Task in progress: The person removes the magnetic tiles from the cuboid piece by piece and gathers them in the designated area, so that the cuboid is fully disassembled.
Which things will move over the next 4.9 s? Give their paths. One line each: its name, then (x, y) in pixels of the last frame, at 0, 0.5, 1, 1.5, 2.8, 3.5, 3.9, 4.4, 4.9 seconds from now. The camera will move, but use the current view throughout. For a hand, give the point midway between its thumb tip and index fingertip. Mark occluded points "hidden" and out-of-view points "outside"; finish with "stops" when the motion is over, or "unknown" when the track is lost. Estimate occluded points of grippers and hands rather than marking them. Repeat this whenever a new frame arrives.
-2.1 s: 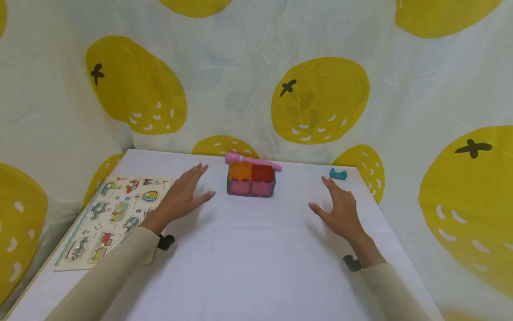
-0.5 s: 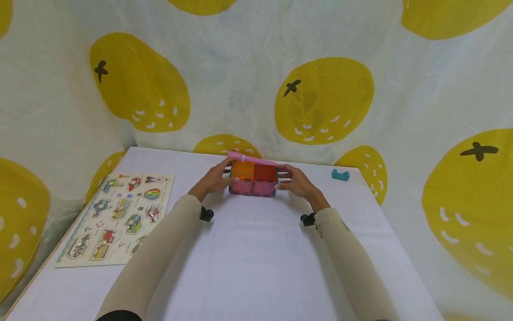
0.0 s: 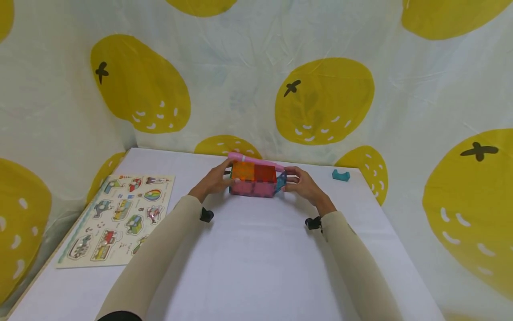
blue square magnetic tile: (281, 182) (289, 179) stops
red square magnetic tile: (265, 174) (265, 174) (265, 174) (265, 174) (266, 170) (281, 164) (300, 166) (316, 174) (321, 180)
right hand: (288, 179) (299, 176) (303, 179) (304, 182) (280, 169) (297, 163) (316, 166) (333, 173) (337, 178)

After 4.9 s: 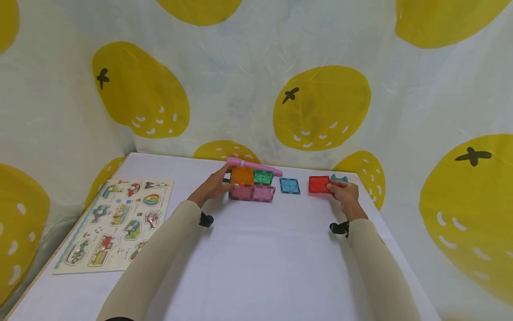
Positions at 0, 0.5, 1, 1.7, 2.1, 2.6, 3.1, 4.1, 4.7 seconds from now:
pink square magnetic tile: (264, 194) (264, 194) (264, 194) (264, 194) (263, 194) (263, 194) (279, 189) (342, 187) (342, 191)
right hand: (336, 183) (335, 186) (325, 180) (279, 192) (278, 191) (279, 191) (297, 187) (359, 192) (359, 194)

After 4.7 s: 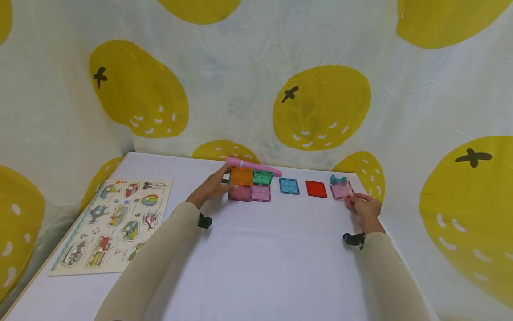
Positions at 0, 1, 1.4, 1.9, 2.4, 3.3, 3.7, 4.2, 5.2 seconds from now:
green square magnetic tile: (262, 178) (262, 178) (262, 178) (262, 178) (263, 178) (282, 183) (293, 202) (290, 210) (290, 210)
right hand: (359, 194) (310, 182) (284, 175) (277, 174) (278, 174) (300, 185) (310, 203) (314, 215) (273, 194)

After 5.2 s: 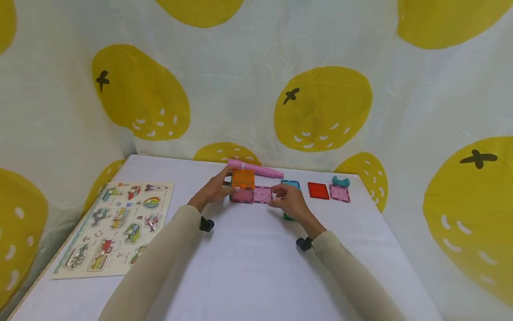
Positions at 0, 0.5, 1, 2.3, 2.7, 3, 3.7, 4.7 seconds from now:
pink square magnetic tile: (263, 195) (263, 195) (268, 194) (325, 213) stops
right hand: (275, 196) (267, 195) (272, 196) (330, 215) (323, 210) (298, 200) (252, 179) (252, 179)

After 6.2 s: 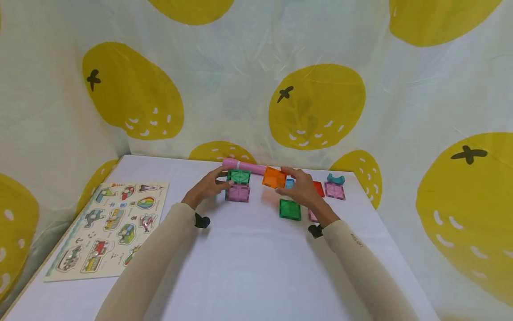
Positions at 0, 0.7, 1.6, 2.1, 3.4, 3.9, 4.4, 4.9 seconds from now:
orange square magnetic tile: (274, 178) (313, 191) (347, 213) (349, 216) stops
pink square magnetic tile: (237, 193) (237, 193) (237, 193) (237, 193) (238, 194) (240, 193) (257, 201) (282, 221)
right hand: (284, 179) (323, 194) (356, 213) (354, 212) (250, 190) (251, 191) (270, 195) (296, 213)

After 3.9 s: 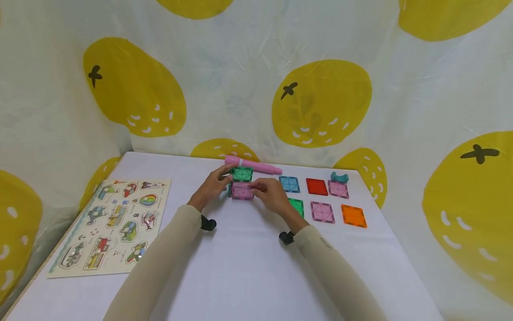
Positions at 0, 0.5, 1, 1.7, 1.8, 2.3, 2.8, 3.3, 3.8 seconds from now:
pink square magnetic tile: (243, 192) (260, 199) (286, 220) (297, 233) (296, 234) (292, 236) stops
right hand: (254, 189) (273, 194) (299, 212) (310, 223) (309, 224) (304, 217) (270, 197) (259, 174) (250, 168)

